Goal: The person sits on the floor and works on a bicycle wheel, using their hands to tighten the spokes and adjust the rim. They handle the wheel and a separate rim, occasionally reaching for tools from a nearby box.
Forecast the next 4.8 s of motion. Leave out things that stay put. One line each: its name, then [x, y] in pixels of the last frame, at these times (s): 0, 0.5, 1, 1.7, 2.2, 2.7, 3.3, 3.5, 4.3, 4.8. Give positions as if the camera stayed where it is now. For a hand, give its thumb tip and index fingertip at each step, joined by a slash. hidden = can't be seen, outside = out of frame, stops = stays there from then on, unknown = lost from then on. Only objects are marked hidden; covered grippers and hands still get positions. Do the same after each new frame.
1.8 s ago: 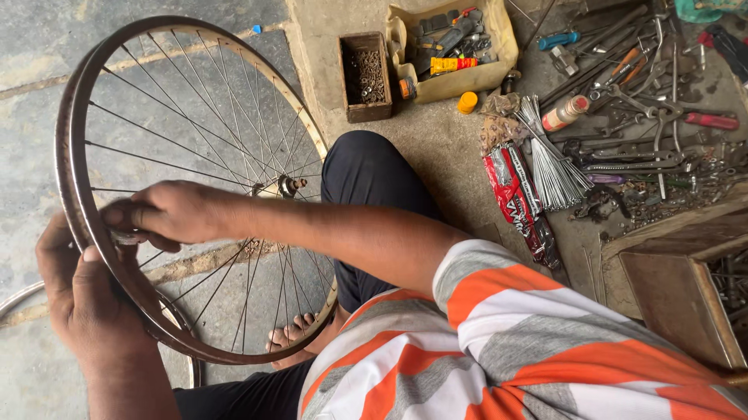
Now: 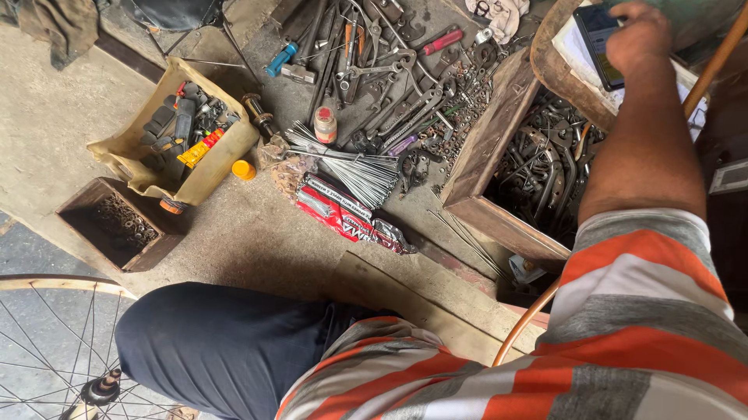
right hand: [625, 32]/[609, 15] [623, 31]/[610, 11] [604, 35]/[598, 10] outside unknown

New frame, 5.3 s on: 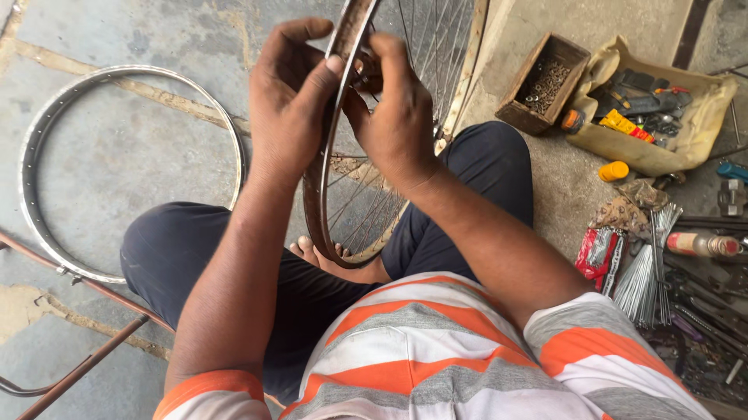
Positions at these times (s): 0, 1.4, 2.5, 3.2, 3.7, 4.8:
rusty spoked bicycle wheel: [400, 123] [407, 117] [396, 118] [394, 116] [395, 115] [419, 109]
small round metal spoke key: [361, 72] [368, 86] [362, 89] [389, 73] [387, 79] [364, 56]
left hand: [337, 62]/[326, 35] [344, 73]/[328, 53] [337, 76]/[333, 66] [339, 70]/[347, 41] [329, 67]/[320, 62] [331, 89]/[327, 76]
right hand: [343, 84]/[368, 42] [372, 83]/[363, 81] [366, 74]/[355, 69] [394, 67]/[399, 60] [398, 72]/[400, 69] [350, 67]/[365, 53]

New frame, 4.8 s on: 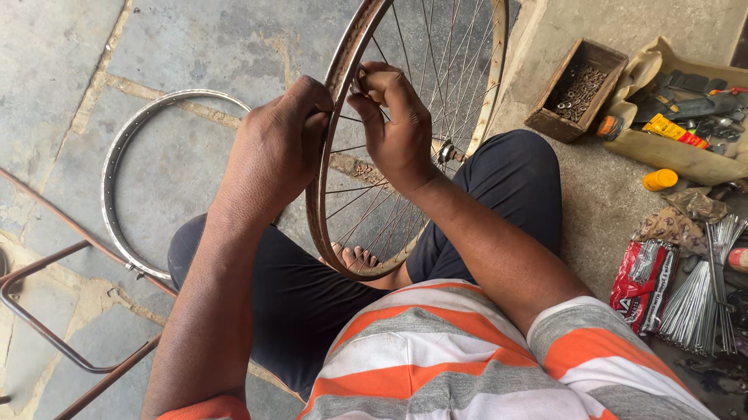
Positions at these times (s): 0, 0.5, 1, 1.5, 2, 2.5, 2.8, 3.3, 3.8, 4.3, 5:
rusty spoked bicycle wheel: [411, 131] [409, 130] [407, 131] [408, 136] [402, 143] [401, 141] [407, 138] [408, 135] [398, 140] [394, 138] [381, 138]
small round metal spoke key: [360, 82] [356, 80] [354, 80] [357, 79] [360, 84] [347, 88] [346, 98] [350, 94] [350, 102] [354, 104] [356, 116]
left hand: [324, 115]/[320, 104] [320, 113]/[317, 103] [322, 114]/[317, 105] [291, 99]/[292, 97] [318, 104]/[320, 106] [325, 75]/[327, 83] [323, 77]/[327, 96] [321, 97]/[322, 69] [319, 103]/[307, 76] [322, 101]/[307, 76] [337, 100]/[323, 77]
right hand: [348, 92]/[361, 79] [361, 82]/[352, 73] [364, 77]/[350, 79] [362, 84]/[353, 78] [349, 104]/[362, 76] [361, 93]/[346, 96] [350, 77]/[340, 98] [358, 75]/[349, 104] [350, 85]/[343, 101] [356, 75]/[349, 107] [357, 121]/[364, 100]

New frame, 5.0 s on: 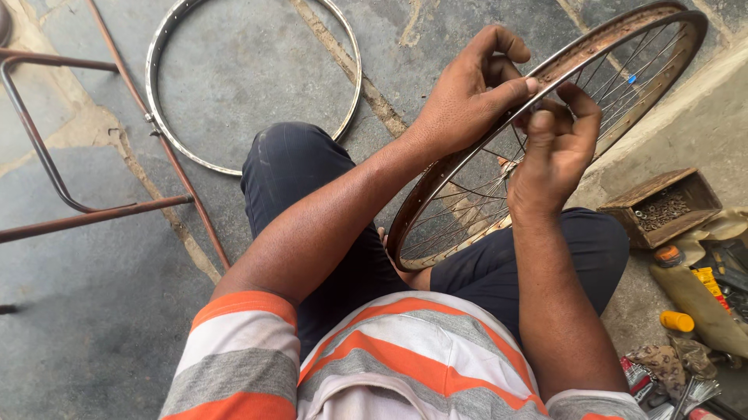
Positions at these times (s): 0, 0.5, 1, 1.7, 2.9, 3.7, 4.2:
small round metal spoke key: [540, 110] [539, 111] [536, 110] [536, 97] [513, 84] [515, 84] [520, 83]
left hand: [533, 85]/[528, 56] [529, 91]/[542, 64] [519, 91]/[515, 61] [516, 83]/[508, 54] [493, 71]/[492, 67] [496, 71]/[501, 62] [500, 73]/[508, 71]
right hand: [549, 115]/[549, 99] [563, 93]/[541, 91] [554, 99]/[544, 83] [524, 104]/[546, 87] [513, 92]/[527, 79] [503, 96]/[519, 91] [527, 80]/[532, 71]

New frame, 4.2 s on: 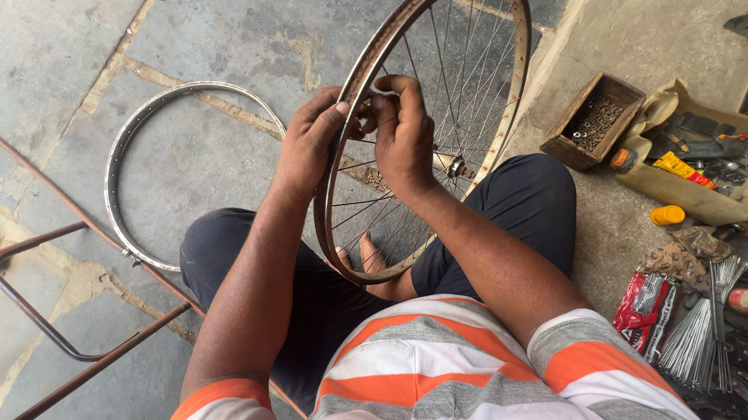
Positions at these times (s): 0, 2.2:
rusty spoked bicycle wheel: [424, 138] [398, 172]
left hand: [344, 105]/[358, 97] [354, 120]/[362, 125]
right hand: [375, 98]/[377, 88] [391, 103]/[388, 121]

